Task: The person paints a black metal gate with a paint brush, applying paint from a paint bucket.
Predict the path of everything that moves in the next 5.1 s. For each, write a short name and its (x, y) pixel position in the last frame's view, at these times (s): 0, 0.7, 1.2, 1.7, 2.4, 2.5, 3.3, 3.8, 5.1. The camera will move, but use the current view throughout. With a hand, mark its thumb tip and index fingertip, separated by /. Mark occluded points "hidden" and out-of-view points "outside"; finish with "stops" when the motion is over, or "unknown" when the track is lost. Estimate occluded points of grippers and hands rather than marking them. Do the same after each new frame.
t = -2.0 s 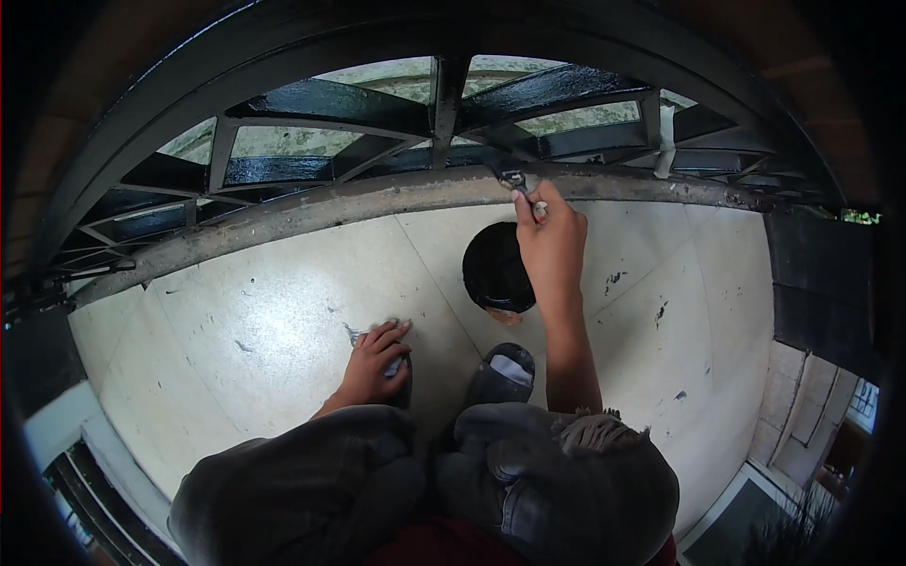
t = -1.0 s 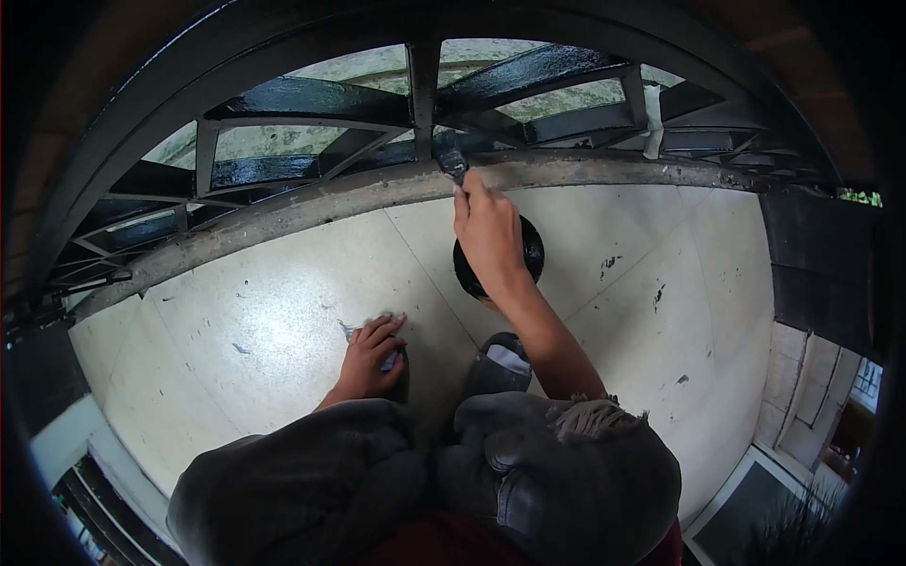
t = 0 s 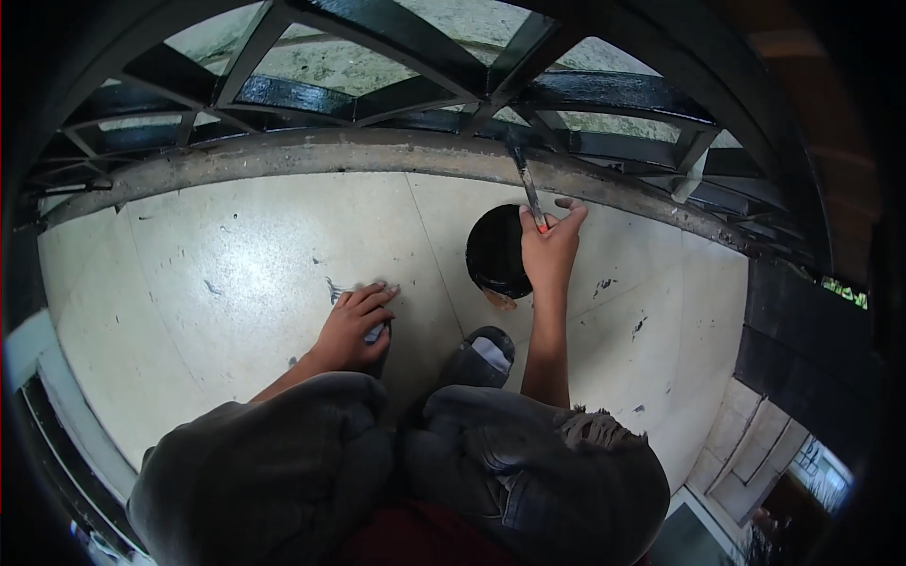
paint brush with orange-tipped handle: (528, 184) (522, 169) (507, 163) (501, 162) (505, 173) (496, 177) (591, 207) (576, 180) (607, 193)
right hand: (528, 200)/(547, 204) (518, 169)/(498, 186) (501, 161)/(481, 178) (507, 174)/(493, 185) (512, 191)/(497, 200) (494, 196)/(480, 208) (590, 239)/(595, 239) (579, 198)/(580, 207) (604, 216)/(617, 222)

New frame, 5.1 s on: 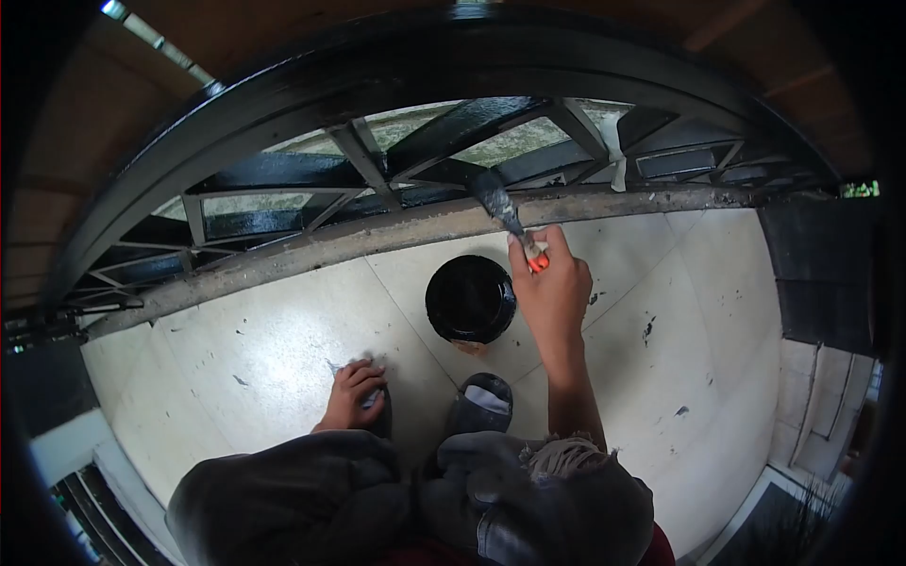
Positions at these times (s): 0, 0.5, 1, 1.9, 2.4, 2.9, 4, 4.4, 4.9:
paint brush with orange-tipped handle: (511, 219) (515, 230) (510, 211) (573, 188) (560, 192) (510, 205) (553, 216) (554, 204) (520, 186)
right hand: (515, 243)/(532, 244) (518, 240)/(533, 239) (515, 218)/(529, 219) (565, 217)/(573, 219) (562, 210)/(574, 212) (514, 224)/(526, 220) (555, 231)/(568, 235) (535, 217)/(535, 230) (492, 185)/(493, 205)

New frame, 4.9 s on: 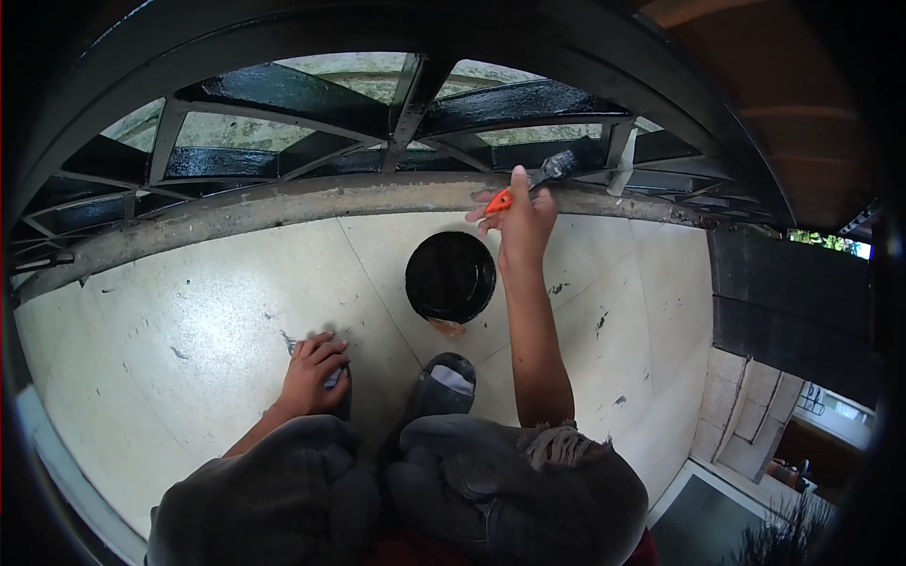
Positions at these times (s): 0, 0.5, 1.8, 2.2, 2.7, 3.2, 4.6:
paint brush with orange-tipped handle: (539, 174) (530, 171) (538, 178) (533, 174) (547, 183) (539, 201) (550, 193)
right hand: (512, 167)/(504, 187) (514, 160)/(503, 180) (528, 159)/(511, 179) (514, 162)/(500, 181) (536, 165)/(523, 181) (513, 193)/(509, 204) (529, 187)/(528, 198)

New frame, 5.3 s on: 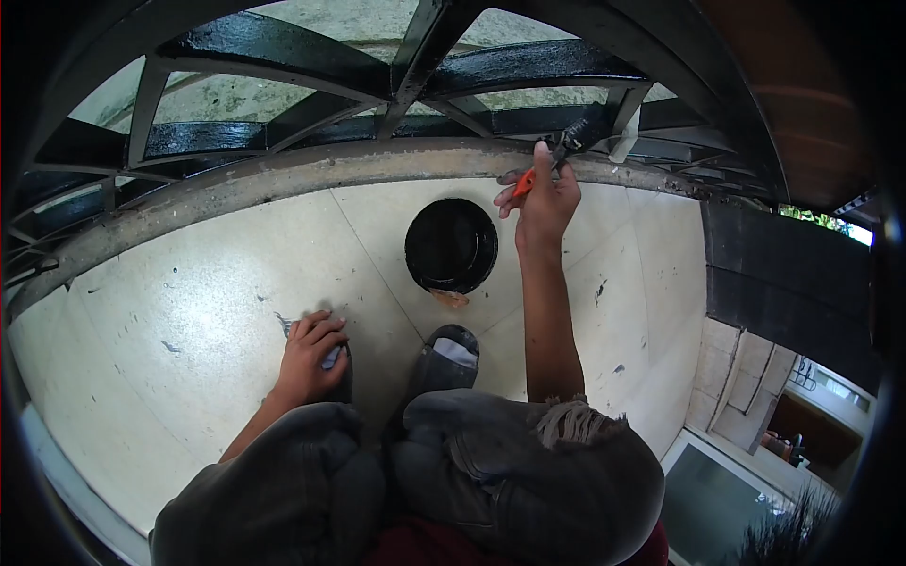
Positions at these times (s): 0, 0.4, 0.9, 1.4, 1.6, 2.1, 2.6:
paint brush with orange-tipped handle: (556, 154) (550, 164) (580, 167) (589, 195) (573, 178) (518, 174) (504, 158)
right hand: (545, 142)/(534, 157) (535, 153)/(527, 167) (565, 163)/(549, 175) (567, 225)/(577, 200) (571, 195)/(558, 189) (517, 200)/(517, 208) (502, 184)/(500, 190)

